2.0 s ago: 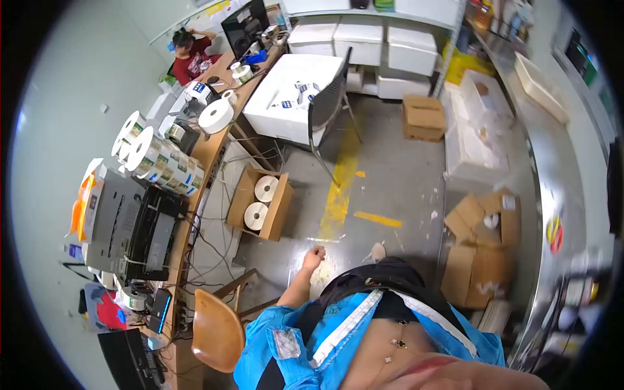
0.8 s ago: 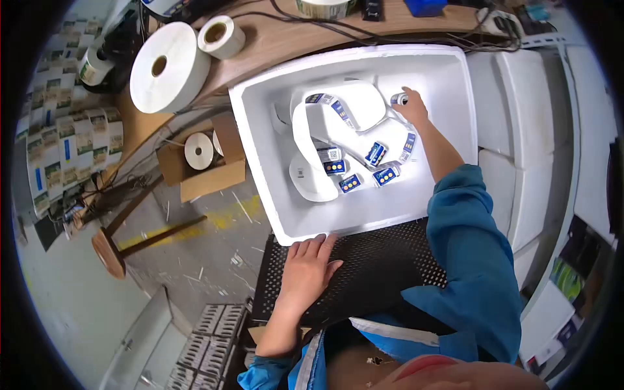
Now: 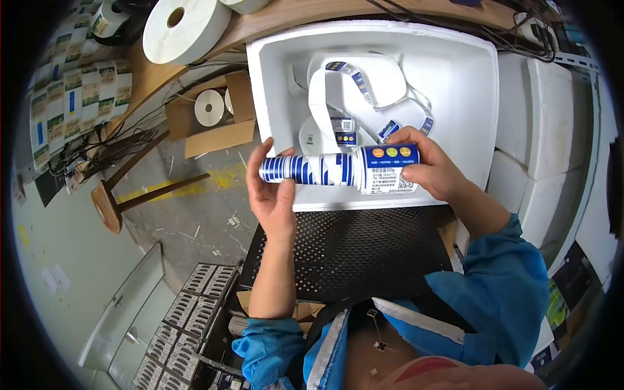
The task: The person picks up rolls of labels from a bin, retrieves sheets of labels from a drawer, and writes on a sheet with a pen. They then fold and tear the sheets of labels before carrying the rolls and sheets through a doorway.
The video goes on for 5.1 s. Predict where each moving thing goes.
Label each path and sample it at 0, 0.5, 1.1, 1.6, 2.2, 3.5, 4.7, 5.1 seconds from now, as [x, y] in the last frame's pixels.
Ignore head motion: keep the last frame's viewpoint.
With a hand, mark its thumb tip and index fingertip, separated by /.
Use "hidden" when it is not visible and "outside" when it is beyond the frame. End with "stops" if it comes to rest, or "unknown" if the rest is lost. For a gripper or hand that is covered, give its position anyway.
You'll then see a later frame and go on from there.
blue and white label roll: [388, 169] [389, 172] [474, 77] [423, 98] stops
blue and white label roll: [388, 131] [388, 131] [388, 131] [381, 135] [391, 195] [388, 255] [290, 176] [288, 183]
blue and white label roll: [396, 156] [396, 156] [396, 156] [396, 156] [396, 156] [396, 157] [345, 196] [352, 190]
left hand: [291, 178]/[257, 146] [385, 229]/[354, 167] [363, 231]/[361, 195] [359, 231]/[358, 195] [368, 230]/[337, 175] [379, 279]/[388, 262] [312, 200]/[299, 168] [333, 213]/[300, 170]
right hand: [401, 169]/[387, 143] [391, 183]/[384, 153] [470, 83]/[479, 69] [383, 142]/[384, 115] [408, 176]/[355, 171] [407, 168]/[399, 154] [340, 213]/[337, 169] [352, 213]/[346, 167]

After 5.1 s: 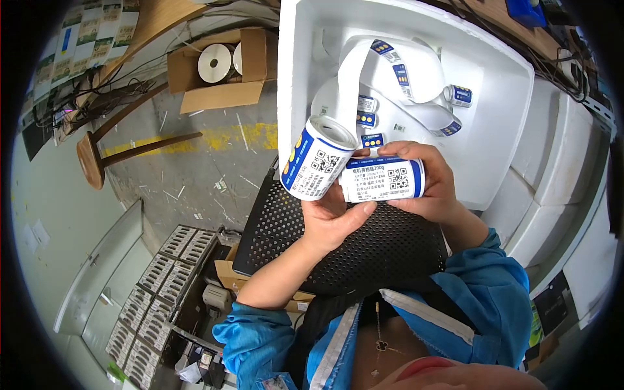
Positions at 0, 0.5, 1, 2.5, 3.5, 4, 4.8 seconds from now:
blue and white label roll: [318, 159] [316, 185] [390, 253] [284, 176] [290, 204] [213, 201] [239, 179]
blue and white label roll: [383, 179] [404, 163] [438, 211] [319, 156] [345, 193] [258, 174] [278, 162]
blue and white label roll: [367, 103] [367, 103] [367, 103] [380, 183] [349, 241] [305, 209] [316, 197]
small blue and white label roll: [371, 140] [371, 140] [371, 140] [371, 140] [371, 140] [369, 136] [382, 169]
left hand: [373, 206]/[343, 147] [321, 216]/[332, 159] [382, 286]/[406, 233] [299, 224]/[303, 165] [281, 263]/[308, 188] [221, 252]/[238, 199] [241, 223]/[256, 171]
right hand: [390, 208]/[400, 155] [408, 192]/[424, 153] [447, 242]/[460, 217] [393, 212]/[385, 164] [374, 239]/[365, 210] [377, 145]/[367, 130] [407, 180]/[377, 149]

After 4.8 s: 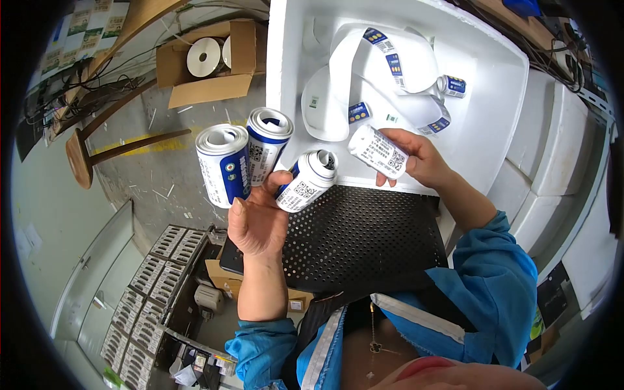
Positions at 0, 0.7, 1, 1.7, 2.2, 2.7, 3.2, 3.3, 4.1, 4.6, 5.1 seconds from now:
blue and white label roll: [224, 166] [209, 166] [209, 160] [258, 140] [351, 164] [358, 177] [357, 179] [355, 179] [219, 179] [226, 166] [224, 171]
blue and white label roll: [265, 144] [248, 144] [256, 139] [291, 134] [375, 173] [388, 187] [392, 185] [394, 184] [272, 155] [266, 155] [269, 162]
blue and white label roll: [307, 181] [294, 174] [301, 173] [321, 164] hidden hidden hidden hidden [318, 197] [308, 192] [310, 197]
small blue and white label roll: [378, 152] [384, 110] stops
blue and white label roll: [359, 112] [357, 114] [374, 126] [395, 164] [377, 217] [368, 225] [351, 215] [351, 214] [266, 225] [264, 211] [264, 215]
long looped label strip: [389, 52] [389, 52] [389, 52] [389, 52] [389, 52] [389, 52] [399, 97] [403, 76] stops
short label strip: hidden hidden hidden hidden hidden hidden hidden hidden [506, 129] [343, 56] [390, 71]
left hand: [224, 210]/[241, 153] [213, 204]/[226, 159] [212, 206]/[231, 156] [280, 170]/[276, 137] [369, 217]/[362, 177] [373, 231]/[371, 196] [364, 236]/[362, 185] [364, 236]/[363, 184] [226, 218]/[240, 191] [239, 205]/[248, 187] [234, 210]/[244, 190]
right hand: [406, 162]/[372, 132] [364, 120]/[353, 103] [389, 131]/[371, 111] [412, 201]/[392, 147] [401, 245]/[379, 201] [362, 92]/[361, 83] [387, 114]/[388, 115] [357, 98]/[357, 94] [491, 128]/[482, 123] [351, 70]/[360, 63] [388, 73]/[387, 72]

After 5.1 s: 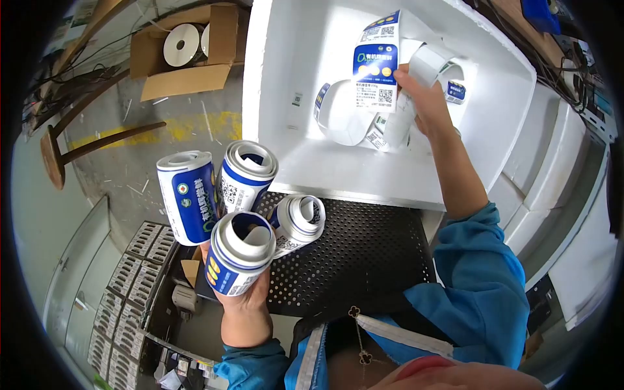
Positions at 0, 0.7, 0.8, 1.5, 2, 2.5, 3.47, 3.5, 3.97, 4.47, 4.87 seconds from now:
blue and white label roll: [188, 197] [168, 369] outside [238, 385] [250, 381] [250, 381] [250, 381] [250, 381] hidden hidden hidden
blue and white label roll: [245, 177] hidden hidden hidden [246, 380] [246, 380] [246, 380] [246, 380] hidden hidden hidden
blue and white label roll: [294, 223] hidden hidden hidden [238, 376] stops
blue and white label roll: [240, 253] [219, 368] outside [243, 384] [244, 377] stops
short label strip: [390, 70] [508, 169] [469, 264] [169, 325] [196, 361] [214, 368] [209, 364] stops
white cardboard drawer: hidden hidden hidden hidden hidden hidden [127, 337] [127, 336] [114, 317] stops
left hand: [203, 245]/[215, 221] [212, 389]/[182, 367] outside/[178, 388] [247, 386]/[240, 384] outside outside [131, 339]/[127, 339] [130, 338]/[126, 338] [116, 333]/[116, 335] [113, 326]/[114, 327] [114, 334]/[113, 333]
right hand: [394, 75]/[392, 73] [470, 254]/[458, 209] [392, 362]/[379, 338] [188, 363]/[188, 357] [208, 383]/[205, 378] [195, 386]/[197, 387] [125, 338]/[127, 336] [125, 338]/[127, 338] [107, 323]/[111, 325] [99, 322]/[102, 323] [108, 332]/[109, 333]

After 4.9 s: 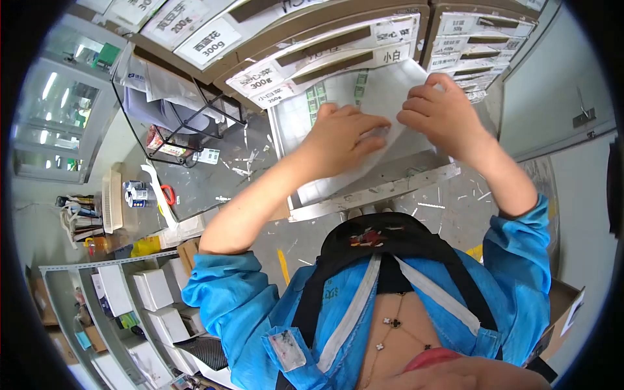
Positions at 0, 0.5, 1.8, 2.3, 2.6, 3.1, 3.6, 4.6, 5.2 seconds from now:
sheet of green QR labels: [375, 132] [379, 49] [253, 284] [261, 273] [257, 277] [258, 274] [243, 273] [215, 334] [218, 333]
left hand: [375, 141]/[382, 132] [325, 118]/[329, 90] [240, 301]/[244, 295] [227, 319]/[228, 308] [223, 311]/[227, 309] [222, 312]/[224, 309] [213, 293]/[199, 280] [206, 342]/[201, 340] [226, 325]/[225, 324]
right hand: [417, 126]/[414, 121] [554, 39]/[548, 29] unknown

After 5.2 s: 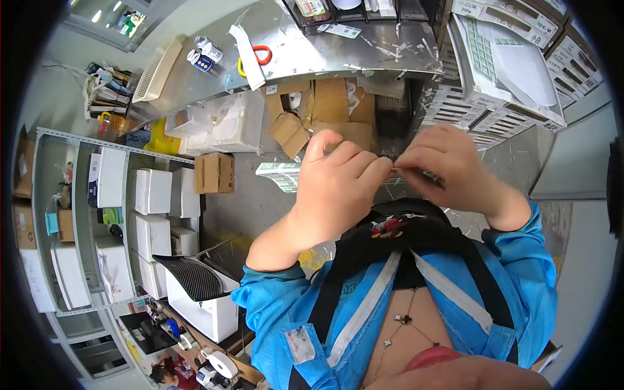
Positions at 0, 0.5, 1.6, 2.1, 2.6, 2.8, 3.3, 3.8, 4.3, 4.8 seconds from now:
sheet of green QR labels: [375, 174] [374, 169] [379, 146] [394, 154] [377, 156] [370, 159] [345, 131] [259, 138] [313, 145] [337, 112]
half sheet of green QR labels: hidden hidden hidden hidden [420, 169] [429, 168] [432, 142] [536, 153] [521, 99] [518, 52]
left hand: [371, 176]/[382, 167] [342, 172]/[344, 169] [337, 119]/[336, 94] [386, 129]/[389, 125] [368, 134]/[365, 129] [354, 137]/[347, 120] [300, 121]/[296, 124] [206, 126]/[209, 120] [255, 114]/[258, 108] [286, 79]/[285, 77]
right hand: [410, 173]/[411, 164] [448, 155]/[450, 145] [412, 133]/[408, 124] [401, 135]/[403, 129] [421, 135]/[419, 128] [430, 130]/[430, 123] [479, 124]/[475, 115] [583, 113]/[577, 107] [529, 48]/[536, 46] [536, 92]/[529, 65]

